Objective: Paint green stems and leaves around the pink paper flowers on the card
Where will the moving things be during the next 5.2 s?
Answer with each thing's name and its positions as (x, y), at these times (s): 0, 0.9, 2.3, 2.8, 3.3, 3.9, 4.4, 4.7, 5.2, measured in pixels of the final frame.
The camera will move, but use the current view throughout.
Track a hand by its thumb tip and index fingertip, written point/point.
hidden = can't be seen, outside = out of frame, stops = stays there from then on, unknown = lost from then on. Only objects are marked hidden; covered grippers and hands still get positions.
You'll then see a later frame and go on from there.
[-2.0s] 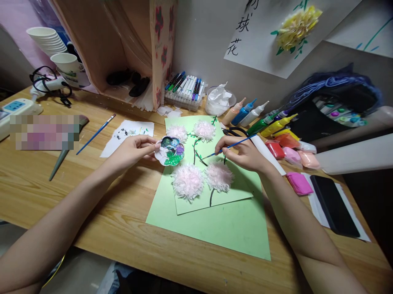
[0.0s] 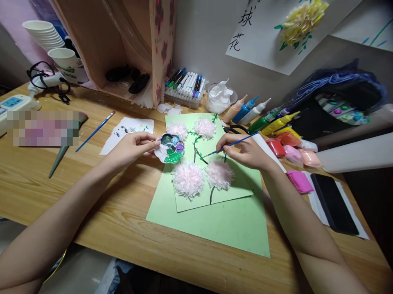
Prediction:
flower-shaped paint palette: (170, 149) (170, 149) (177, 158) (176, 155) (175, 153) (175, 153) (174, 152) (174, 151) (170, 145)
thin blue fine-tipped paintbrush: (230, 145) (230, 145) (225, 160) (251, 144) (244, 152) (236, 156) (235, 156) (238, 155) (242, 145)
left hand: (164, 143)/(162, 144) (164, 143)/(162, 144) (171, 151)/(169, 150) (170, 149)/(168, 151) (171, 147)/(167, 148) (170, 147)/(166, 148) (168, 147)/(165, 147) (168, 147)/(165, 147) (161, 142)/(160, 141)
right hand: (225, 149)/(220, 153) (224, 150)/(219, 155) (216, 162)/(207, 165) (240, 144)/(229, 148) (235, 152)/(230, 156) (230, 157)/(226, 159) (228, 158)/(225, 160) (230, 156)/(226, 159) (230, 142)/(225, 152)

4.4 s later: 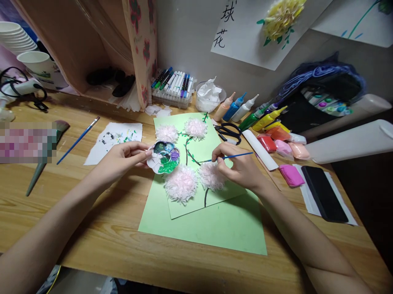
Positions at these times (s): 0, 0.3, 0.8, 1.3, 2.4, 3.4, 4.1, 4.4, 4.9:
flower-shaped paint palette: (163, 158) (163, 157) (158, 151) stops
thin blue fine-tipped paintbrush: (225, 158) (228, 156) (231, 146) (217, 158) stops
left hand: (156, 153)/(154, 153) (156, 153)/(154, 152) (148, 148)/(148, 147) (143, 149)/(142, 145) (145, 149)/(145, 144) stops
right hand: (219, 159)/(216, 162) (221, 157)/(216, 161) (219, 144)/(215, 154) (207, 154)/(204, 161) stops

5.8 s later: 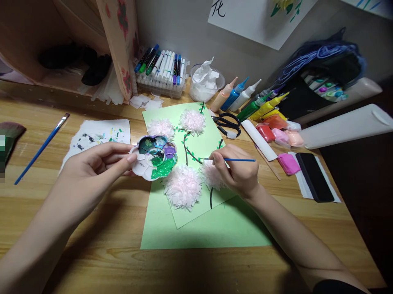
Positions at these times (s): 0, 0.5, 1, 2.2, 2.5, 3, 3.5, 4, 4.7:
flower-shaped paint palette: (154, 158) (161, 162) (167, 169) (155, 156) stops
thin blue fine-tipped paintbrush: (227, 159) (294, 140) (259, 176) (225, 147) stops
left hand: (139, 157)/(136, 152) (149, 159)/(148, 157) (155, 165)/(154, 163) (145, 153)/(143, 151) stops
right hand: (214, 155)/(210, 164) (291, 126)/(253, 137) (234, 177)/(218, 190) (210, 147)/(206, 152) stops

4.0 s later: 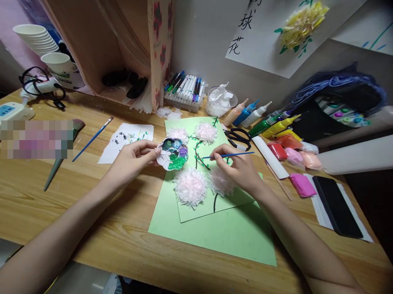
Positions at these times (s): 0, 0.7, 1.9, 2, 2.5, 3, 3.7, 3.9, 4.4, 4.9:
thin blue fine-tipped paintbrush: (228, 155) (228, 154) (252, 166) (258, 158) (230, 158) (227, 158) (227, 160) (228, 159) (228, 159) (248, 165)
right hand: (215, 155)/(213, 159) (217, 153)/(214, 158) (230, 161)/(222, 165) (237, 153)/(230, 158) (218, 157)/(215, 163) (215, 157)/(213, 164) (214, 158)/(212, 165) (216, 157)/(214, 164) (216, 158)/(213, 164) (232, 162)/(225, 161)

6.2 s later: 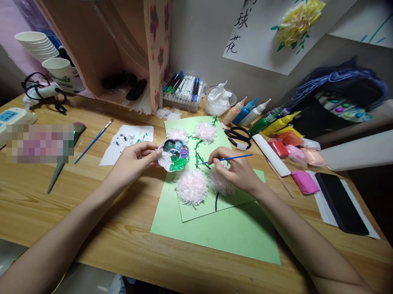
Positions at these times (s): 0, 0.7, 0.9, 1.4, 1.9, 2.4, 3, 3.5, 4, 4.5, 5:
thin blue fine-tipped paintbrush: (226, 159) (225, 160) (227, 159) (229, 158) (249, 159) (232, 174) (231, 162) (227, 162) (228, 160) (229, 156) (229, 153)
right hand: (215, 160)/(212, 165) (214, 160)/(211, 165) (215, 160)/(212, 165) (216, 159)/(213, 164) (230, 155)/(221, 157) (211, 173)/(202, 176) (220, 159)/(215, 167) (216, 160)/(211, 168) (218, 157)/(213, 166) (219, 154)/(216, 165) (218, 151)/(215, 161)

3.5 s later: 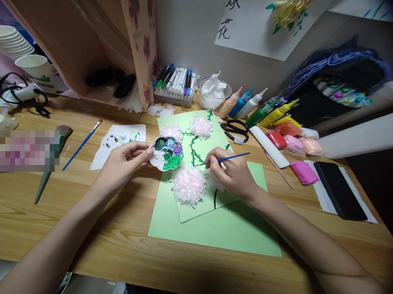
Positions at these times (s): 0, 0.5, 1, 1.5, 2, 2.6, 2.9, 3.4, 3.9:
thin blue fine-tipped paintbrush: (223, 159) (224, 157) (226, 152) (225, 149) stops
right hand: (211, 157)/(207, 166) (214, 154)/(209, 164) (214, 151)/(212, 162) (214, 148)/(211, 158) stops

